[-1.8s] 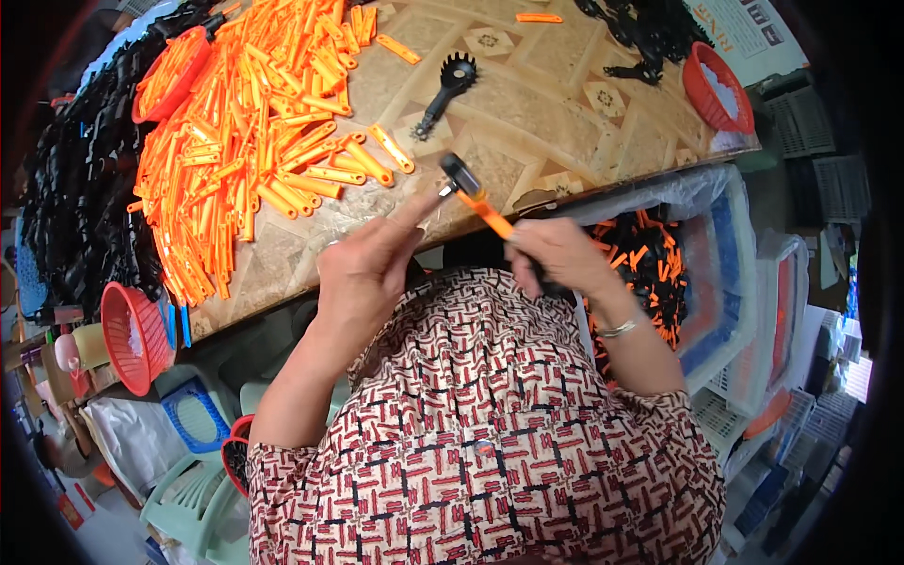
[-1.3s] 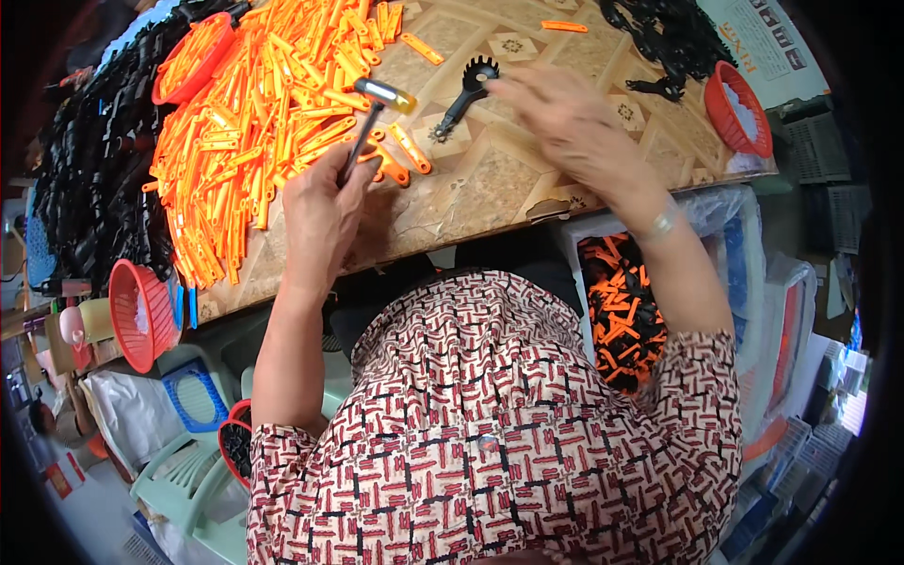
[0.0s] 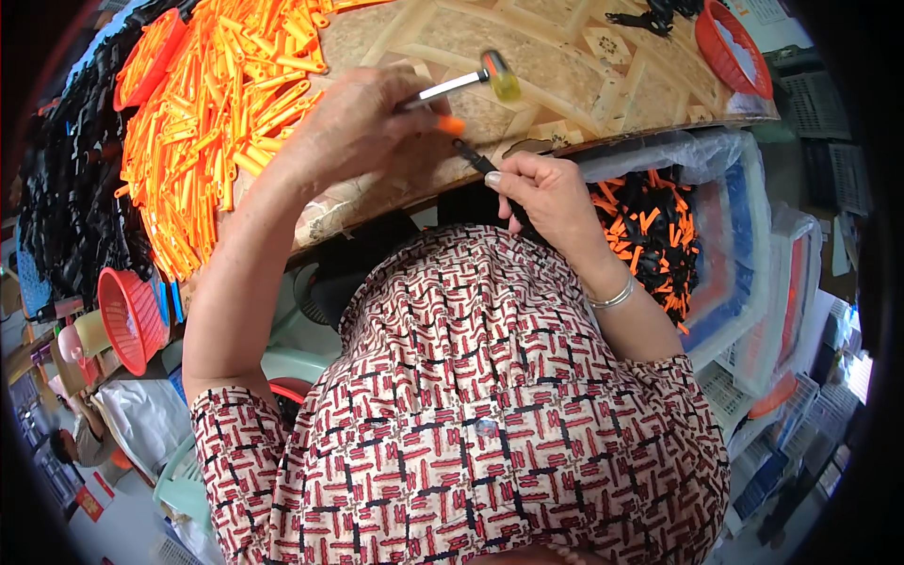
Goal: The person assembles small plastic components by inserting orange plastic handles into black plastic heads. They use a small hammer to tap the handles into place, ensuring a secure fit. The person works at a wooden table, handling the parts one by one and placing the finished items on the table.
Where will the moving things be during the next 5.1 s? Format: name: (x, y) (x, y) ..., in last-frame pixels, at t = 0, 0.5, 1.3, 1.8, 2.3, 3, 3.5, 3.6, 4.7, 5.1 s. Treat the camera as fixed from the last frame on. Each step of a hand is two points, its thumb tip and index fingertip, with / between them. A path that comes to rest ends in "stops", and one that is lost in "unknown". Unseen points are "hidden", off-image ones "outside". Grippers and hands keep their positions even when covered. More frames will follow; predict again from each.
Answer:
small hammer with black and yellow tips: (452, 86) (385, 104) (275, 71) (304, 56) (348, 74) (355, 143) (374, 156) (379, 155) (360, 183) (370, 166)
black pasta server head: (484, 167) (486, 166) (466, 107) (454, 117) (453, 118) (421, 119) (422, 141) (422, 145) (404, 177) (414, 199)
orange handle half: (446, 124) (345, 72) stops
orange handle half: (371, 103) (371, 103) (347, 82) (445, 32) stops
orange handle half: (349, 124) (349, 124) (349, 124) (349, 124) (333, 107) (383, 149) (397, 147) (397, 149) (388, 180) (383, 193)
left hand: (431, 117)/(430, 109) (369, 108)/(385, 93) (322, 78)/(320, 65) (320, 94)/(317, 78) (343, 98)/(330, 81) (374, 158)/(378, 148) (344, 180)/(354, 145) (341, 181)/(354, 146) (345, 193)/(342, 163) (368, 201)/(352, 188)
right hand: (491, 178)/(492, 189) (496, 174)/(487, 179) (469, 112)/(453, 112) (462, 133)/(453, 122) (457, 136)/(455, 129) (411, 148)/(398, 125) (416, 159)/(408, 153) (417, 166)/(407, 158) (426, 186)/(440, 189) (412, 214)/(404, 199)

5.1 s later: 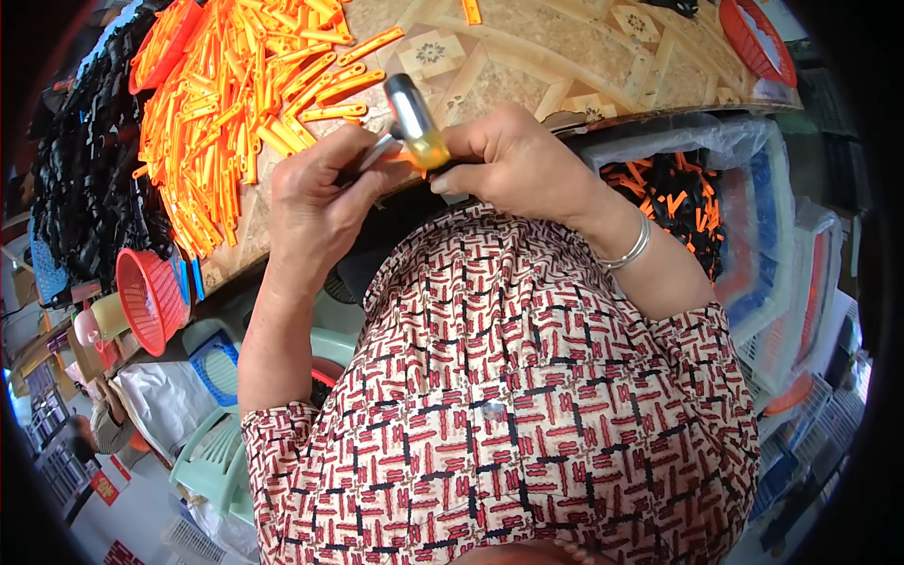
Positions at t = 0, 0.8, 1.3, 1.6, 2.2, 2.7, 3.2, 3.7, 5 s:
small hammer with black and yellow tips: (395, 137) (371, 37) (476, 110) (480, 109) (489, 111) (451, 126) (408, 119) (284, 151) (277, 28)
black pasta server head: (441, 168) (527, 173) (508, 165) (504, 168) (524, 201) (517, 210) (515, 208) hidden hidden
orange handle half: (370, 45) (377, 43) (480, 140) (480, 146) (479, 146) (466, 134) (462, 136) hidden hidden
orange handle half: (410, 161) (478, 125) hidden hidden hidden hidden hidden hidden hidden
left hand: (394, 171)/(378, 158) (364, 48)/(356, 36) (468, 135)/(469, 119) (467, 134)/(473, 113) (471, 126)/(484, 96) (398, 184)/(440, 123) (383, 175)/(402, 124) (296, 189)/(282, 153) (311, 22)/(324, 26)
right hand: (439, 185)/(431, 170) (519, 180)/(515, 176) (501, 177)/(503, 186) (499, 175)/(503, 183) (493, 152)/(494, 185) (485, 162)/(485, 188) (479, 166)/(480, 186) (696, 169)/(710, 163) outside

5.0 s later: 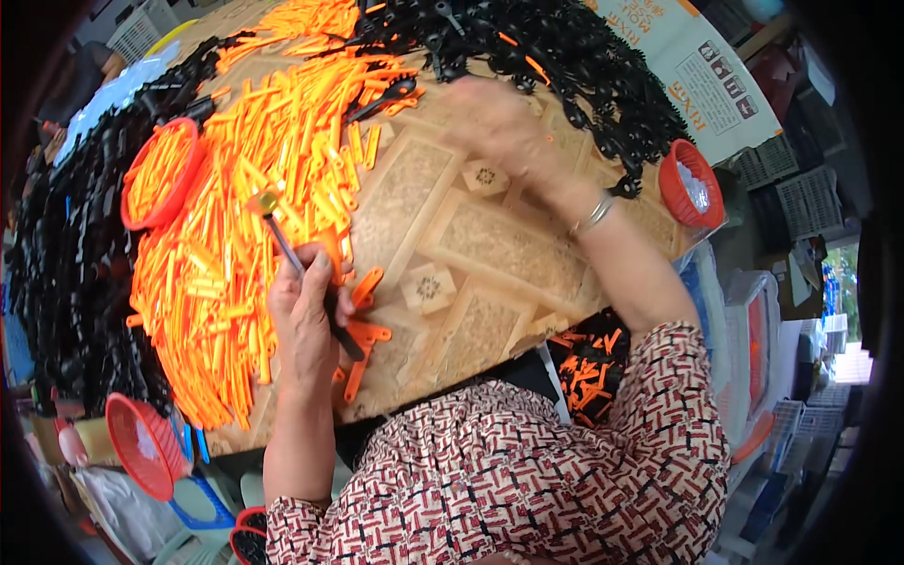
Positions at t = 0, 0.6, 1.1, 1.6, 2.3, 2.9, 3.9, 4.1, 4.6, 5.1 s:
small hammer with black and yellow tips: (287, 247) (257, 301) (292, 282) (283, 261) (265, 251) (374, 292) (489, 337) (481, 332) (297, 291) (365, 264)
black utensil head with orange handle half: hidden (556, 165) (556, 165) (556, 165) (535, 191) (571, 168) (481, 370) (477, 369) (486, 372) (488, 375)
heap of black utensil heads: (501, 31) (524, 71) (498, 73) (484, 112) (483, 197) stops
left hand: (319, 252)/(325, 251) (303, 305)/(308, 299) (331, 287)/(338, 295) (314, 262)/(321, 255) (293, 256)/(303, 243) (389, 328)/(394, 316) (473, 365)/(466, 350) (471, 362)/(461, 349) (305, 324)/(291, 305) (342, 296)/(331, 282)
right hand: (445, 136)/(445, 99) (584, 57)/(596, 51) (531, 88)/(540, 67) (556, 128)/(562, 111) (542, 200)/(537, 184) (584, 207)/(580, 192) (489, 396)/(478, 410) (488, 397)/(480, 410) (491, 404)/(484, 417) (494, 407)/(485, 418)

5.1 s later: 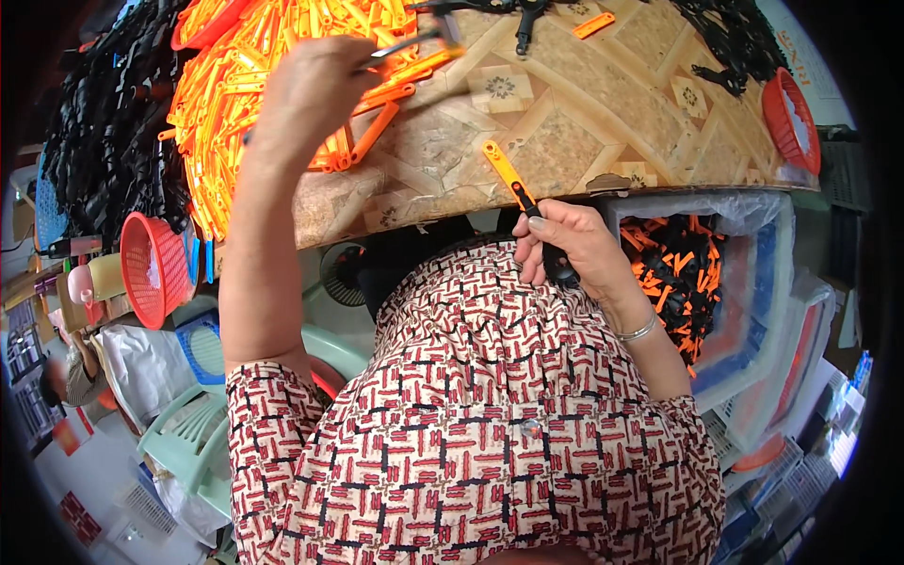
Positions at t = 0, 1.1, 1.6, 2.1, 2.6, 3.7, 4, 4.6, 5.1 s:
small hammer with black and yellow tips: (405, 45) (497, 56) (518, 105) (528, 109) (475, 104) (457, 133) (364, 74) (426, 14) (339, 6)
black utensil head with orange handle half: (527, 203) (525, 202) (526, 205) (536, 207) (536, 202) (574, 207) hidden hidden hidden
orange handle half: hidden (495, 109) (520, 167) (529, 171) (523, 165) (555, 170) hidden hidden hidden
left hand: (377, 74)/(366, 63) (503, 87)/(500, 71) (520, 148)/(508, 136) (526, 153)/(512, 128) (463, 160)/(474, 125) (424, 185)/(439, 150) (370, 110)/(367, 105) (419, 46)/(416, 41) (356, 26)/(352, 18)
right hand: (532, 218)/(520, 236) (534, 210)/(516, 230) (533, 206)/(514, 225) (542, 206)/(522, 226) (540, 197)/(529, 228) (575, 210)/(566, 231) (731, 227)/(739, 220) (528, 16)/outside (488, 9)/outside

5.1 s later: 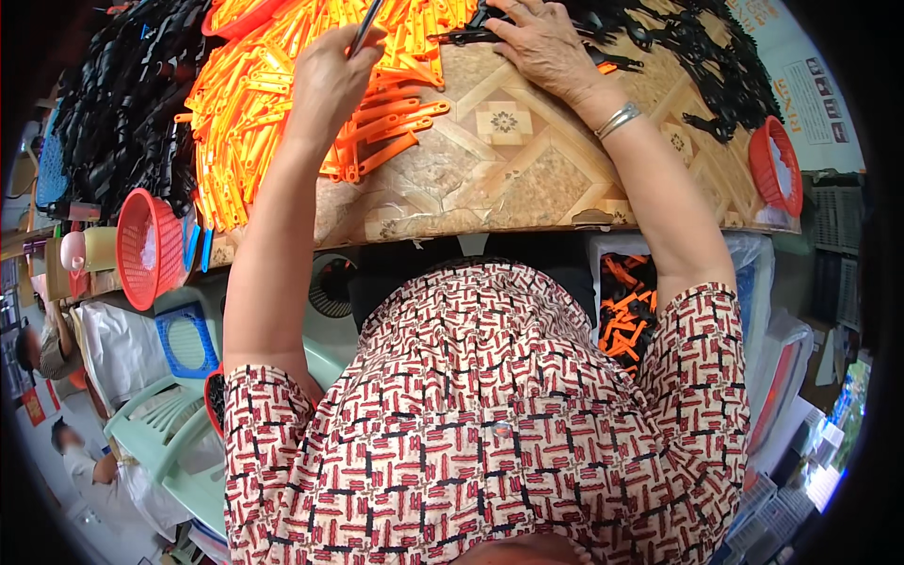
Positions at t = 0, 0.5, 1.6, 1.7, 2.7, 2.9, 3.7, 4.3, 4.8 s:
small hammer with black and yellow tips: (367, 23) (436, 22) (414, 12) (410, 10) (400, 51) (434, 51) (455, 70) (500, 63) (480, 43)
black pasta server head: hidden (523, 121) (547, 132) (571, 125) (582, 122) (578, 118) (566, 176) (562, 173) (557, 179)
orange handle half: hidden hidden hidden hidden hidden hidden (488, 130) (531, 140) (531, 140)
left hand: (381, 45)/(376, 36) (431, 44)/(416, 47) (425, 34)/(430, 29) (420, 34)/(421, 30) (405, 83)/(405, 71) (422, 82)/(420, 65) (482, 103)/(480, 99) (482, 86)/(479, 67) (502, 72)/(495, 66)
right hand: (501, 45)/(495, 27) (542, 127)/(550, 107) (550, 139)/(558, 122) (565, 133)/(575, 117) (570, 128)/(582, 110) (575, 125)/(581, 115) (573, 183)/(551, 178) (560, 182)/(555, 181) (556, 178)/(539, 171)

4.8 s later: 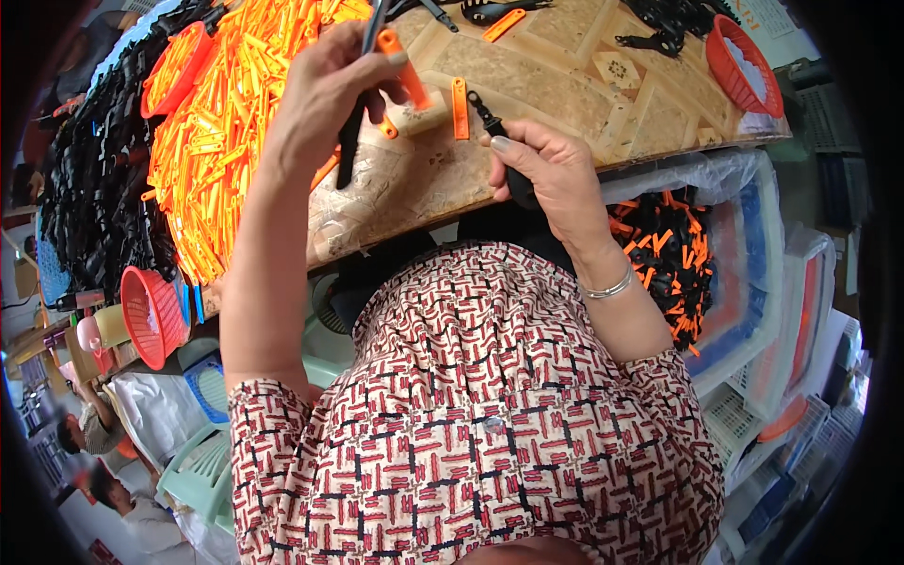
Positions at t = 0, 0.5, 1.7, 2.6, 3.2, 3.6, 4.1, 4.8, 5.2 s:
small hammer with black and yellow tips: (373, 35) (359, 95) (428, 156) (406, 164) (427, 212) (442, 220) (437, 205) stops
black pasta server head: (501, 144) (485, 176) (482, 183) (467, 206) (475, 240) (493, 255) (512, 272) (516, 268) (514, 265)
orange handle half: (404, 71) (424, 129) (446, 181) (429, 195) (445, 234) (456, 242) (456, 234) stops
left hand: (403, 55)/(398, 52) (405, 113)/(398, 93) (429, 186)/(418, 169) (413, 199)/(397, 186) (429, 237)/(418, 223) (440, 242)/(429, 225) (440, 236)/(428, 217) (433, 237)/(420, 218) (431, 236)/(422, 215)
right hand: (497, 143)/(481, 141) (469, 171)/(457, 169) (466, 193)/(454, 192) (465, 217)/(457, 218) (486, 240)/(467, 231) (491, 249)/(468, 246) (499, 246)/(470, 242) (498, 236)/(471, 239) (495, 236)/(470, 243)

